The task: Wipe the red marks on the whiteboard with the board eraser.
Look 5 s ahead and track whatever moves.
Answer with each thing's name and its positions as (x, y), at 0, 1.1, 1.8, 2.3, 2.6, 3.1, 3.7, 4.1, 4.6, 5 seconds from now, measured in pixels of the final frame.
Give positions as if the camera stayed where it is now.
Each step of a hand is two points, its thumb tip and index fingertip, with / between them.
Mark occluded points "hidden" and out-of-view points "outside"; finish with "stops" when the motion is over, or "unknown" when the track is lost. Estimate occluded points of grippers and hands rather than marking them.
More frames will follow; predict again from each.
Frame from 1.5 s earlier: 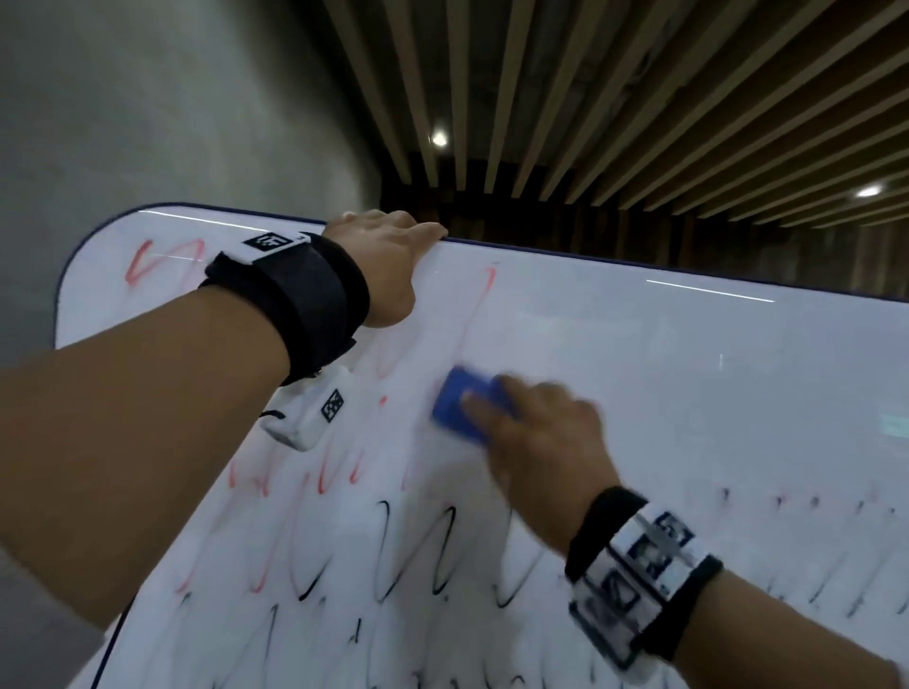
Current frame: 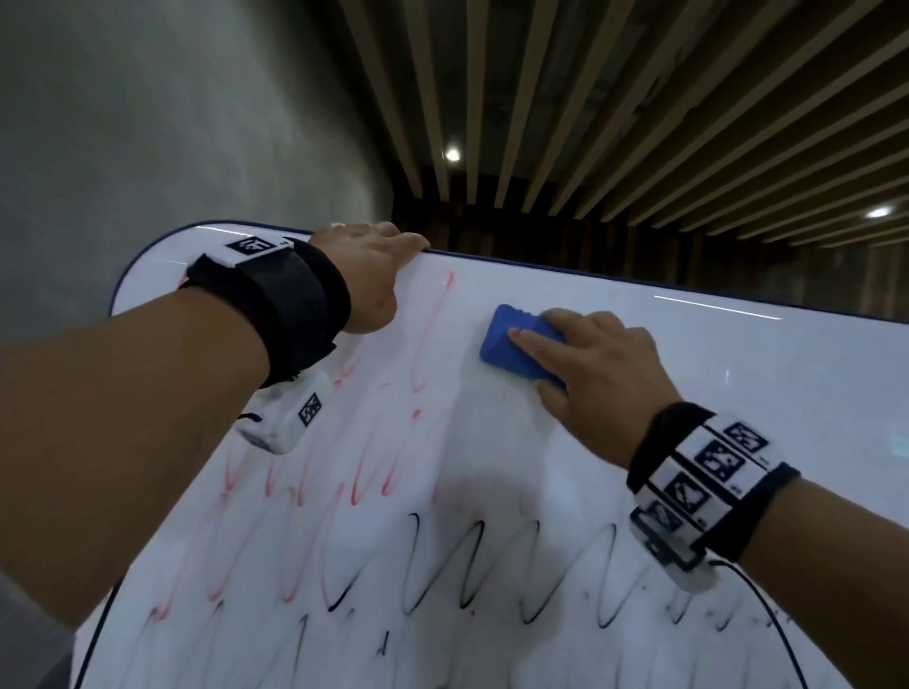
blue board eraser: (523, 344) (421, 405) (429, 308) (443, 322) (413, 388) (417, 319) (367, 366) (363, 336) (289, 359) (390, 322)
left hand: (379, 289)/(421, 238) (301, 277)/(350, 220) (303, 281)/(351, 220) (302, 279)/(351, 224) (284, 269)/(342, 224) (231, 254)/(282, 215) (222, 255)/(263, 217) (187, 263)/(250, 206) (197, 264)/(223, 204) (196, 272)/(227, 216)
right hand: (544, 388)/(525, 334) (450, 442)/(415, 399) (441, 344)/(430, 289) (457, 361)/(442, 310) (441, 431)/(416, 381) (433, 360)/(418, 307) (401, 401)/(370, 356) (388, 372)/(361, 328) (320, 394)/(289, 347) (416, 364)/(391, 312)

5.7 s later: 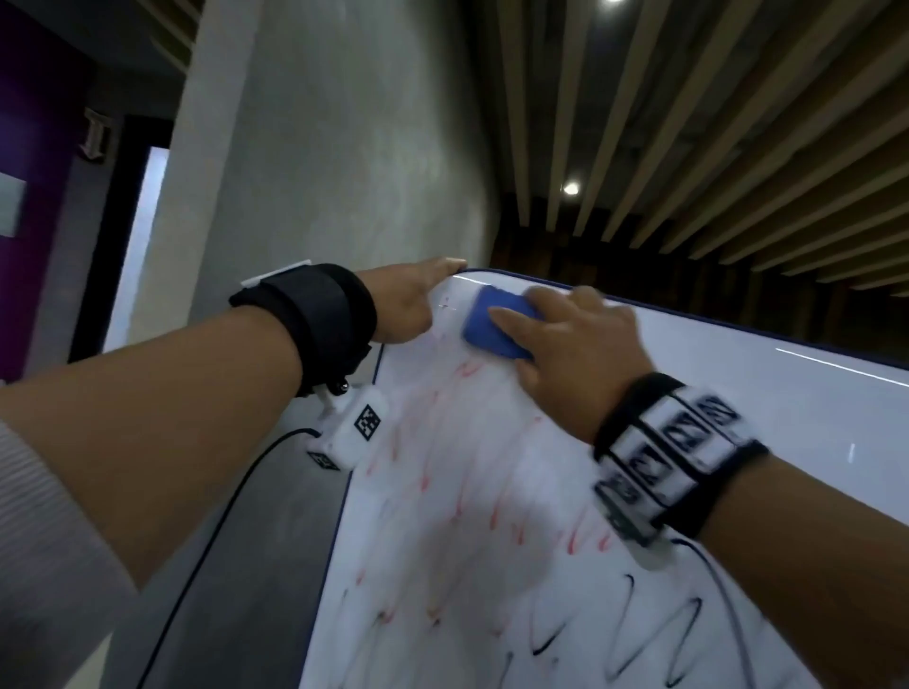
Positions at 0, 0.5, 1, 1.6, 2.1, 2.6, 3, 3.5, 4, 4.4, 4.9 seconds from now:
blue board eraser: (501, 324) (449, 344) (423, 447) (429, 399) (430, 439) (417, 497) (457, 439) (432, 519) (530, 393) (517, 427) (514, 463)
left hand: (419, 316)/(454, 263) (419, 321)/(457, 285) (452, 282)/(443, 304) (415, 300)/(453, 293) (417, 299)/(452, 288) (417, 297)/(449, 286) (415, 296)/(452, 285) (416, 299)/(454, 284) (416, 298)/(454, 283) (417, 299)/(450, 285) (420, 310)/(425, 308)
right hand: (529, 368)/(505, 319) (469, 381)/(449, 334) (458, 489)/(427, 442) (442, 444)/(435, 394) (450, 491)/(434, 442) (443, 551)/(419, 496) (471, 493)/(460, 434) (462, 581)/(434, 528) (537, 443)/(534, 384) (521, 473)/(520, 416) (507, 508)/(520, 432)

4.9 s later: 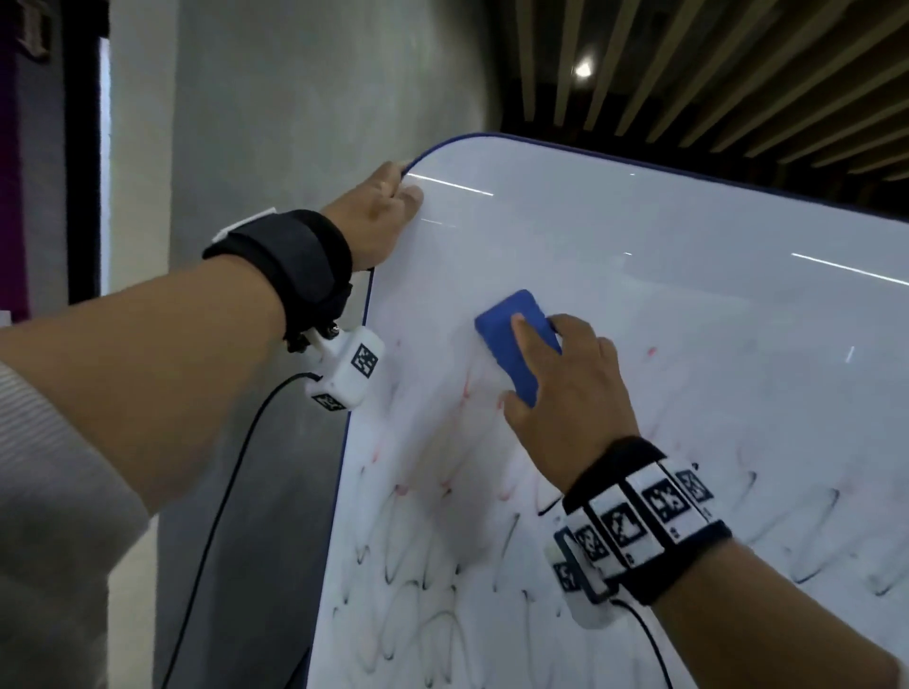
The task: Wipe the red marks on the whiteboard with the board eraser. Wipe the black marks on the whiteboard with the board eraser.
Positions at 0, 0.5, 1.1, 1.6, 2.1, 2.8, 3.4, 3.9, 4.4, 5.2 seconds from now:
blue board eraser: (520, 342) (503, 371) (420, 442) (421, 355) (509, 286) (503, 493) (611, 362) (675, 355) (697, 372) (687, 431)
left hand: (416, 186)/(421, 187) (390, 281)/(390, 298) (385, 287)/(388, 294) (385, 281)/(388, 299) (393, 273)/(390, 290) (381, 277)/(382, 290) (568, 166)/(539, 124) (580, 237)/(543, 144) (577, 249)/(545, 144) (596, 242)/(547, 161)
right hand: (513, 386)/(525, 312) (486, 415)/(507, 342) (408, 489)/(410, 415) (412, 391)/(423, 320) (493, 325)/(516, 256) (490, 552)/(495, 476) (591, 405)/(614, 342) (643, 393)/(674, 332) (662, 406)/(701, 346) (669, 465)/(689, 405)

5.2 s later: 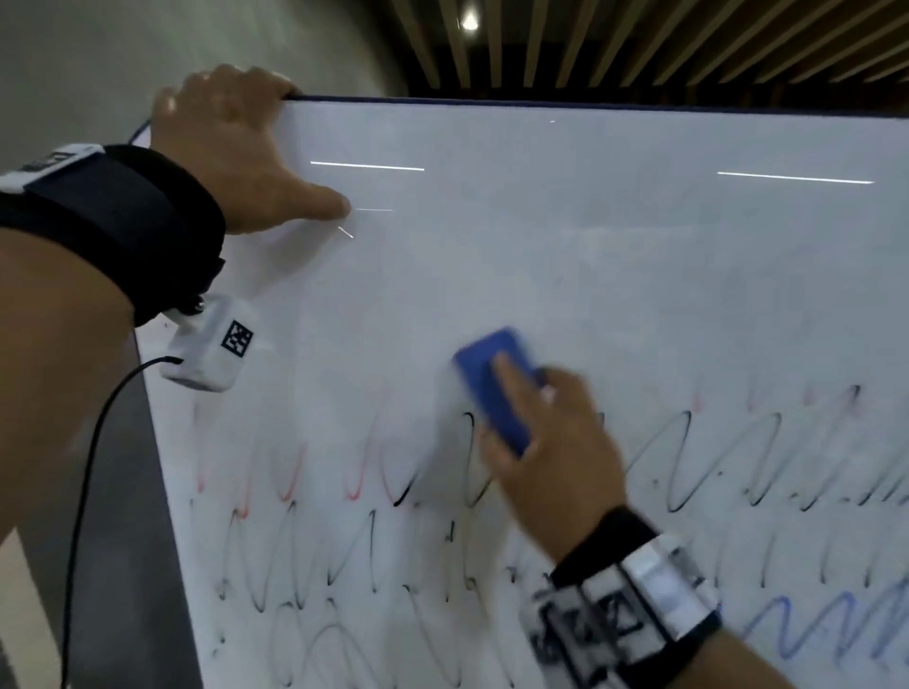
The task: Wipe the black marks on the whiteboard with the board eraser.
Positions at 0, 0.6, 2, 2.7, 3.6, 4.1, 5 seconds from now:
blue board eraser: (500, 388) (608, 298) (637, 357) (556, 507) (606, 494) (642, 492) (723, 468)
left hand: (362, 201)/(305, 120) (349, 173)/(301, 118) (531, 171)/(460, 106) (514, 172)/(444, 103) (517, 181)/(438, 104) (509, 176)/(443, 112) (739, 187)/(650, 120)
right hand: (484, 429)/(500, 359) (579, 338)/(615, 267) (607, 411)/(639, 330) (565, 572)/(545, 484) (620, 553)/(606, 469) (655, 541)/(647, 459) (736, 528)/(717, 446)

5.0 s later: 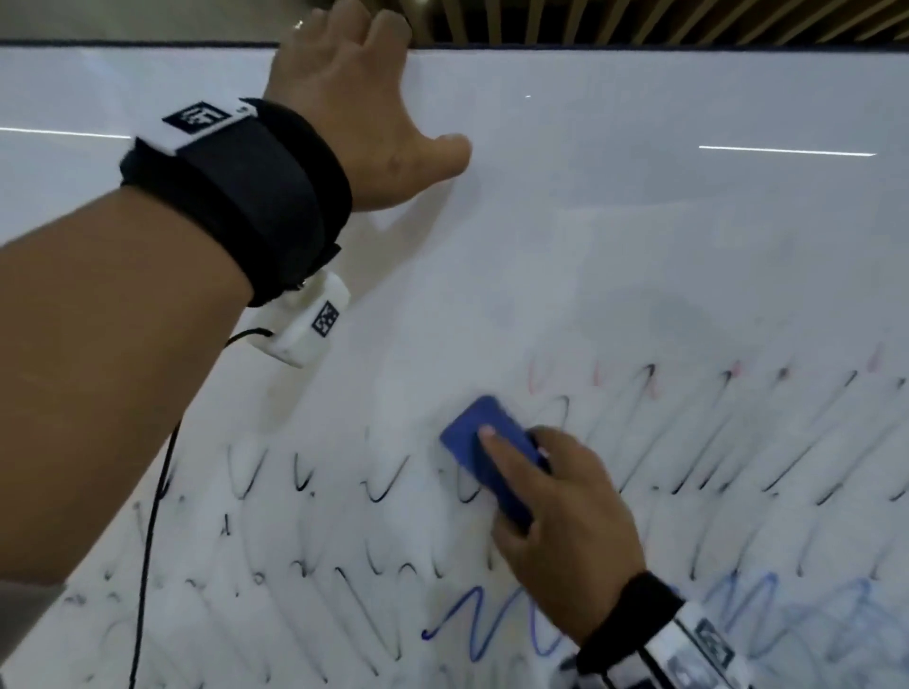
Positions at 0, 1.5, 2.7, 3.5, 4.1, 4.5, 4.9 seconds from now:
blue board eraser: (493, 456) (718, 359) (768, 343) (737, 442) (862, 328) (869, 360) (824, 417)
left hand: (464, 136)/(386, 62) (474, 117)/(390, 56) (631, 120)/(534, 62) (617, 136)/(529, 57) (610, 139)/(529, 52) (629, 115)/(532, 61) (803, 120)/(694, 59)
right hand: (500, 521)/(485, 432) (678, 416)/(718, 331) (739, 399)/(775, 313) (729, 493)/(733, 409) (824, 367)/(877, 289) (848, 407)/(877, 322) (822, 476)/(813, 389)

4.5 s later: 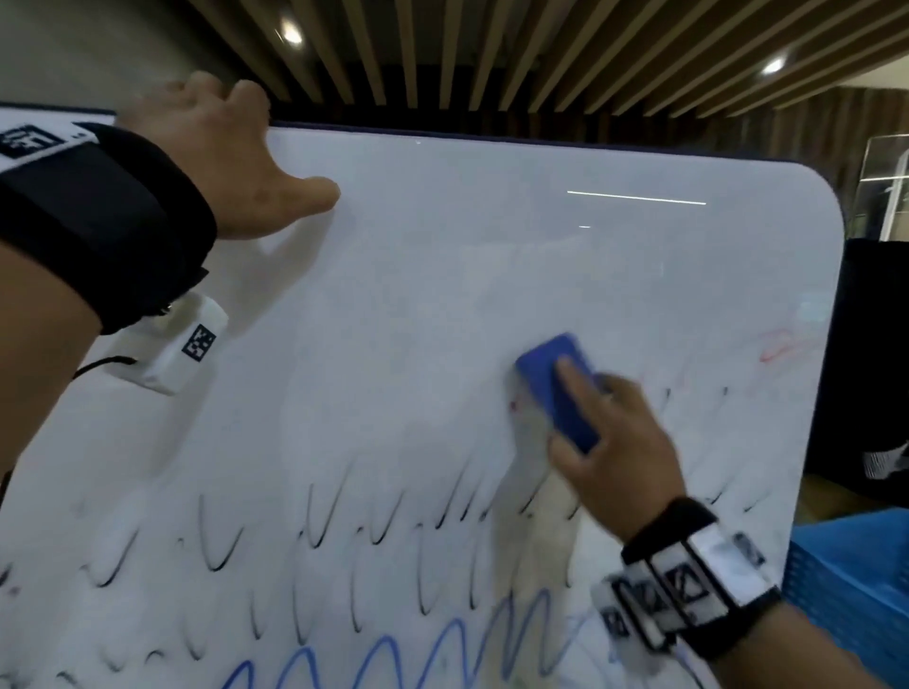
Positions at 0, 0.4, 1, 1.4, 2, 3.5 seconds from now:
blue board eraser: (564, 391) (541, 443) (644, 370) (660, 373) (646, 449) (655, 460)
left hand: (333, 182)/(245, 127) (480, 192)/(398, 136) (480, 186)/(390, 150) (472, 181)/(388, 150) (463, 174)/(381, 158) (545, 179)/(435, 141)
right hand: (554, 432)/(566, 359) (541, 496)/(530, 418) (623, 416)/(642, 344) (641, 411)/(658, 345) (644, 499)/(637, 420) (654, 512)/(643, 432)

